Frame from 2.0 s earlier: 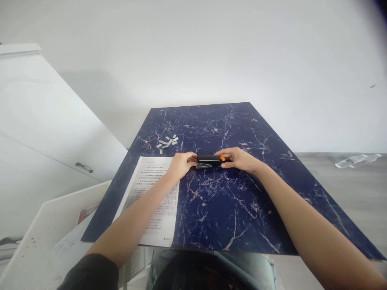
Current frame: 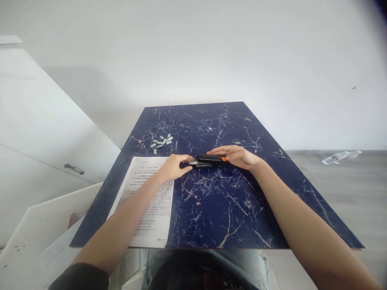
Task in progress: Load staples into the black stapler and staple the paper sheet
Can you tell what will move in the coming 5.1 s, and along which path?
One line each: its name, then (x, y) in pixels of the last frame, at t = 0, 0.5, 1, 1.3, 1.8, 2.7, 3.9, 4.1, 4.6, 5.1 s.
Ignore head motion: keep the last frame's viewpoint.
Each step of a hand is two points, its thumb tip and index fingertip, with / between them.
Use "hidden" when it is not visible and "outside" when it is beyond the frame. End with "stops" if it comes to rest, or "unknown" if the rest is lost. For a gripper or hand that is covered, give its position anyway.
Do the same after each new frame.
black stapler with orange button: (210, 160) (210, 160) (210, 160) (211, 161) (209, 160) (210, 161) (240, 162) (240, 162) (240, 162) (241, 159)
printed paper sheet: (149, 201) (149, 201) (149, 201) (149, 201) (149, 201) (150, 202) (195, 160) (199, 162) (203, 161) (200, 163)
left hand: (190, 167)/(195, 161) (189, 163)/(195, 161) (197, 163)/(201, 158) (197, 163)/(201, 158) (190, 158)/(194, 155) (133, 187)/(127, 189) (180, 146)/(179, 143) (184, 152)/(182, 148) (190, 158)/(189, 145) (186, 158)/(185, 148)
right hand: (226, 159)/(213, 152) (225, 161)/(214, 152) (226, 160)/(214, 153) (226, 153)/(211, 153) (220, 158)/(210, 154) (211, 169)/(206, 158) (246, 167)/(239, 163) (247, 168)/(241, 164) (244, 167)/(239, 164) (246, 162)/(242, 160)

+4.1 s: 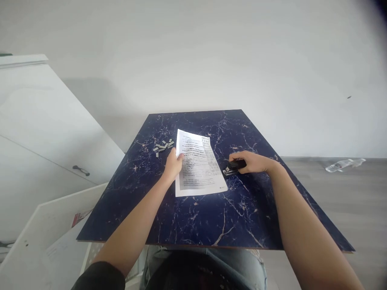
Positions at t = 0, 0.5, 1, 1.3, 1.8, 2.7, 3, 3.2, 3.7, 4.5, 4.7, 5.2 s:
black stapler with orange button: (236, 166) (235, 165) (237, 162) (241, 146) (239, 144) (239, 171) (240, 178) (240, 178) (238, 181) (238, 183) stops
printed paper sheet: (197, 164) (200, 164) (198, 165) (200, 174) (199, 176) (198, 175) (196, 172) (197, 173) (195, 169) (198, 172) stops
left hand: (184, 155)/(183, 152) (190, 161)/(189, 149) (186, 161)/(185, 152) (188, 170)/(189, 158) (187, 167)/(178, 155) (183, 161)/(176, 155) (221, 198)/(213, 189) (224, 210)/(217, 197) (212, 183)/(212, 187) (221, 199)/(228, 197) (224, 200)/(229, 198) (225, 199)/(229, 197)
right hand: (242, 171)/(236, 167) (239, 170)/(235, 167) (242, 166)/(238, 164) (245, 150)/(239, 143) (242, 146)/(237, 136) (241, 171)/(234, 160) (244, 181)/(237, 168) (244, 182)/(237, 169) (242, 185)/(235, 171) (240, 186)/(233, 175) stops

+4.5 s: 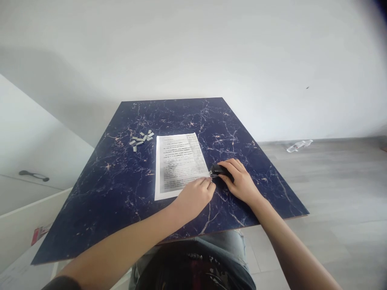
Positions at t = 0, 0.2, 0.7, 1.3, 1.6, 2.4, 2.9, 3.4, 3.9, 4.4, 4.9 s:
black stapler with orange button: (221, 172) (222, 172) (223, 173) (221, 170) (217, 173) (218, 175) (230, 169) (218, 171) (221, 171) (236, 162) (238, 151)
printed paper sheet: (181, 164) (181, 165) (181, 164) (181, 163) (181, 164) (180, 164) (180, 164) (180, 164) (180, 164) (181, 164) (208, 176)
left hand: (206, 189)/(212, 186) (208, 190)/(213, 187) (209, 189)/(213, 186) (208, 189)/(213, 187) (208, 189)/(212, 188) (208, 190)/(211, 190) (207, 191)/(211, 189) (206, 190)/(211, 189) (204, 190)/(211, 186) (203, 177)/(199, 176) (215, 197)/(213, 178)
right hand: (223, 174)/(216, 164) (222, 174)/(216, 166) (221, 175)/(217, 167) (224, 149)/(220, 155) (212, 152)/(211, 158) (211, 155)/(211, 159) (211, 157)/(211, 158) (213, 157)/(212, 163) (217, 178)/(212, 169) (237, 166)/(233, 159) (236, 143)/(233, 142)

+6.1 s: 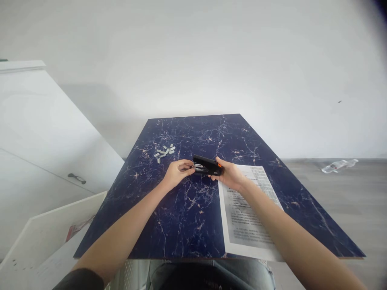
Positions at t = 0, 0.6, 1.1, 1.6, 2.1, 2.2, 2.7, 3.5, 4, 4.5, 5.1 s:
black stapler with orange button: (207, 166) (205, 165) (206, 165) (210, 165) (219, 161) (216, 164) (232, 150) (263, 134) (244, 141) (217, 161) (209, 166)
silver strip of staples: hidden hidden hidden (188, 163) (197, 160) (193, 167) (191, 169) hidden hidden (244, 151) (244, 151)
left hand: (195, 171)/(193, 166) (194, 169)/(191, 164) (193, 168)/(190, 160) (192, 166)/(191, 162) (188, 168)/(188, 167) (187, 168)/(188, 167) (194, 173)/(194, 166) (241, 148)/(244, 151) (232, 145)/(237, 146) (193, 163)/(194, 157) (192, 166)/(192, 163)
right hand: (214, 159)/(207, 164) (214, 160)/(211, 160) (214, 162)/(210, 160) (217, 157)/(216, 160) (222, 161)/(222, 159) (220, 164)/(218, 163) (239, 148)/(242, 149) (281, 137)/(271, 134) (258, 138)/(252, 140) (224, 153)/(222, 156) (209, 175)/(212, 171)

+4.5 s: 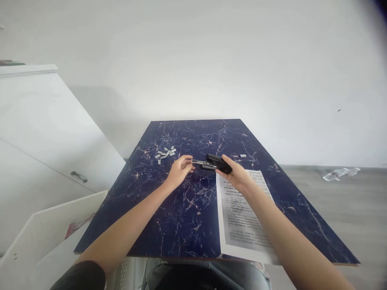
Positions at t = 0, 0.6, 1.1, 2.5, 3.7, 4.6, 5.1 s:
black stapler with orange button: (216, 164) (208, 168) (206, 165) (229, 157) (251, 159) (150, 192) (277, 196)
printed paper sheet: (247, 213) (247, 213) (247, 213) (248, 212) (249, 211) (246, 203) (247, 210)
left hand: (193, 165)/(194, 160) (192, 168)/(192, 165) (189, 165)/(183, 160) (217, 208)/(219, 203) (215, 211)/(221, 206) (232, 246)/(236, 239) (226, 225)/(233, 212)
right hand: (223, 156)/(221, 160) (208, 177)/(211, 173) (208, 170)/(209, 164) (229, 162)/(233, 158) (251, 162)/(254, 156) (161, 199)/(161, 191) (275, 199)/(279, 193)

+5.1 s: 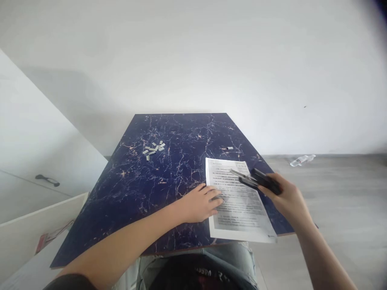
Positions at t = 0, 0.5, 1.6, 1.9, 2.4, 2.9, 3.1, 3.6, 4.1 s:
black stapler with orange button: (261, 182) hidden (253, 186) (253, 185) (256, 189) stops
printed paper sheet: (235, 197) (225, 198) (199, 191) (200, 192) (192, 188) (144, 206) (140, 209) (143, 210) (143, 210)
left hand: (218, 213)/(223, 201) (214, 204)/(215, 197) (187, 195)/(195, 181) (196, 191)/(195, 181) (239, 243)/(219, 235) (235, 211)/(217, 214) (211, 187)/(194, 196) (191, 185)/(190, 188) (198, 179)/(189, 187)

